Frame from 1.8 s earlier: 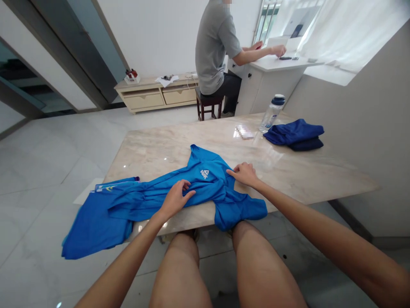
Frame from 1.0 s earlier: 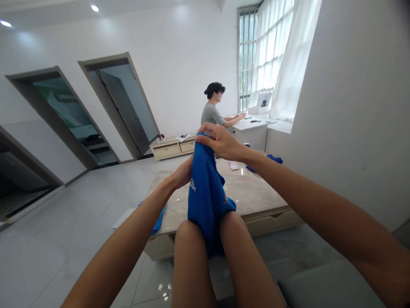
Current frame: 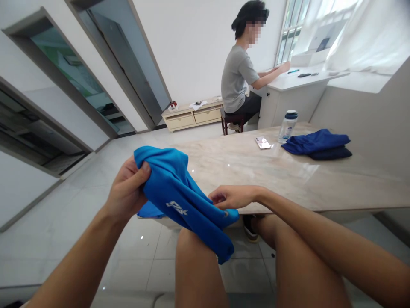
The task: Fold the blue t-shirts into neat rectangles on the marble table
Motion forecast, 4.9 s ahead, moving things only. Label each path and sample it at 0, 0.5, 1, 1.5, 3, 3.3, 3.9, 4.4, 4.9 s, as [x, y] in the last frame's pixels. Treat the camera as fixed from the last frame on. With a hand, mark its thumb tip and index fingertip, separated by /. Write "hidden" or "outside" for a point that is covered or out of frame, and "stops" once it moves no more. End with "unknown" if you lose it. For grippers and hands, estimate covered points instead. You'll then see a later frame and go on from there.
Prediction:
bright blue t-shirt with white logos: [183, 198] [215, 176] [222, 179] [211, 185] [247, 228] [225, 182] [229, 190] [228, 187] [229, 186]
left hand: [149, 161]/[159, 162] [162, 148]/[160, 151] [132, 128]/[136, 133] [137, 149]/[143, 156] [139, 228]/[143, 228] [179, 158]/[174, 155] [207, 181]/[204, 174] [207, 183]/[203, 175] [207, 200]/[205, 190]
right hand: [210, 213]/[210, 213] [257, 102]/[263, 106] outside [278, 120]/[278, 122] [365, 200]/[344, 189] [262, 142]/[263, 134] [252, 174]/[255, 166] [252, 177]/[248, 170] [272, 187]/[269, 185]

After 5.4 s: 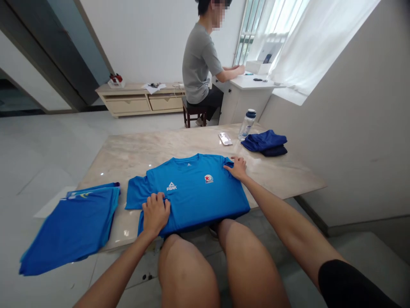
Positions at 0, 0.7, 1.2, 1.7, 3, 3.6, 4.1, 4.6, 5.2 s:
bright blue t-shirt with white logos: [192, 192] [194, 193] [192, 193] [192, 193] [193, 198] [196, 195] [198, 196] [198, 199] [190, 159]
left hand: [167, 200]/[164, 197] [167, 200]/[165, 198] [168, 200]/[166, 198] [169, 200]/[169, 189] [146, 185]/[141, 188] [149, 177]/[141, 179] [161, 170]/[155, 168] unknown
right hand: [227, 165]/[232, 160] [243, 163]/[246, 169] [223, 157]/[224, 162] [210, 181]/[209, 171] [246, 172]/[242, 172] [242, 180]/[239, 179] [229, 163]/[230, 159] [220, 166]/[224, 162] [220, 122]/[225, 121]

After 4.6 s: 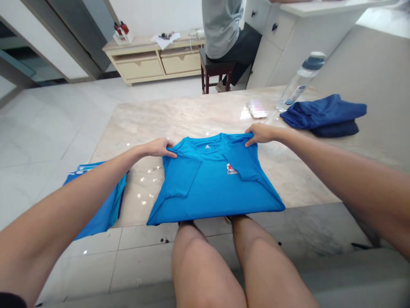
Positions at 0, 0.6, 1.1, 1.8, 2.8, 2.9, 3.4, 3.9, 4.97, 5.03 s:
bright blue t-shirt with white logos: [213, 181] [205, 134] [204, 166] [203, 167] [204, 171] [205, 170] [204, 173] [201, 175] [205, 195] [205, 195]
right hand: [244, 145]/[250, 139] [258, 73]/[265, 72] [253, 170]/[255, 170] [256, 196]/[251, 189] [225, 210]/[219, 199] [217, 206]/[213, 196] [207, 208]/[203, 216] [245, 189]/[241, 184] [301, 196]/[293, 196] [304, 178]/[296, 181]

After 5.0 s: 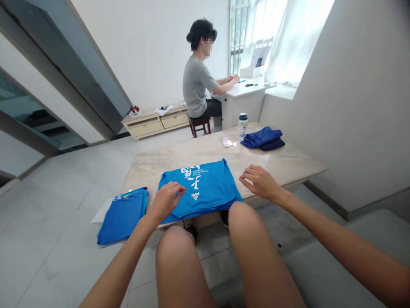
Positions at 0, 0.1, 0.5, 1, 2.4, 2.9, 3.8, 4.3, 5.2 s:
bright blue t-shirt with white logos: [197, 189] [197, 189] [200, 190] [204, 195] [197, 189] [195, 189] [195, 193] [192, 195] [192, 196]
left hand: [184, 192]/[185, 194] [192, 192]/[194, 195] [182, 193]/[186, 193] [170, 175]/[167, 179] [206, 206]/[209, 205] [235, 193]/[230, 188] [209, 188]/[210, 190] [189, 200]/[187, 199] [177, 202]/[176, 206]
right hand: [240, 179]/[241, 181] [239, 170]/[240, 173] [224, 170]/[224, 172] [222, 180]/[227, 180] [225, 168]/[226, 170] [236, 170]/[237, 175] [205, 162]/[208, 163] [192, 169]/[193, 170] [190, 181]/[190, 182]

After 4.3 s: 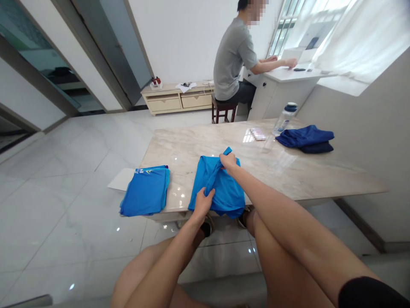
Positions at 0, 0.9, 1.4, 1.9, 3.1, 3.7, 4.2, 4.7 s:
bright blue t-shirt with white logos: [217, 184] [217, 185] [216, 183] [215, 185] [215, 181] [212, 172] [211, 174] [211, 188]
left hand: [215, 188]/[211, 187] [201, 188]/[198, 191] [197, 192]/[195, 190] [194, 194]/[189, 192] [196, 174]/[194, 178] [189, 174]/[186, 175] [179, 173]/[171, 183] [187, 187]/[183, 189]
right hand: [220, 156]/[219, 157] [216, 168]/[217, 169] [234, 212]/[233, 212] unknown

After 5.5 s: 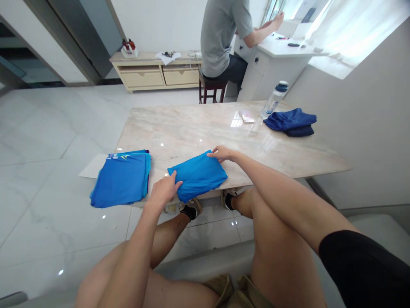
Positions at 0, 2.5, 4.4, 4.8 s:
bright blue t-shirt with white logos: [198, 175] [301, 158] stops
royal blue t-shirt with yellow-green print: [120, 180] [120, 180] [58, 171] hidden
left hand: [181, 181]/[176, 172] [206, 226]/[209, 208] [29, 93]/[16, 102] unknown
right hand: [205, 157]/[211, 156] [280, 169]/[278, 159] [278, 249]/[298, 214] [182, 269]/[233, 143]

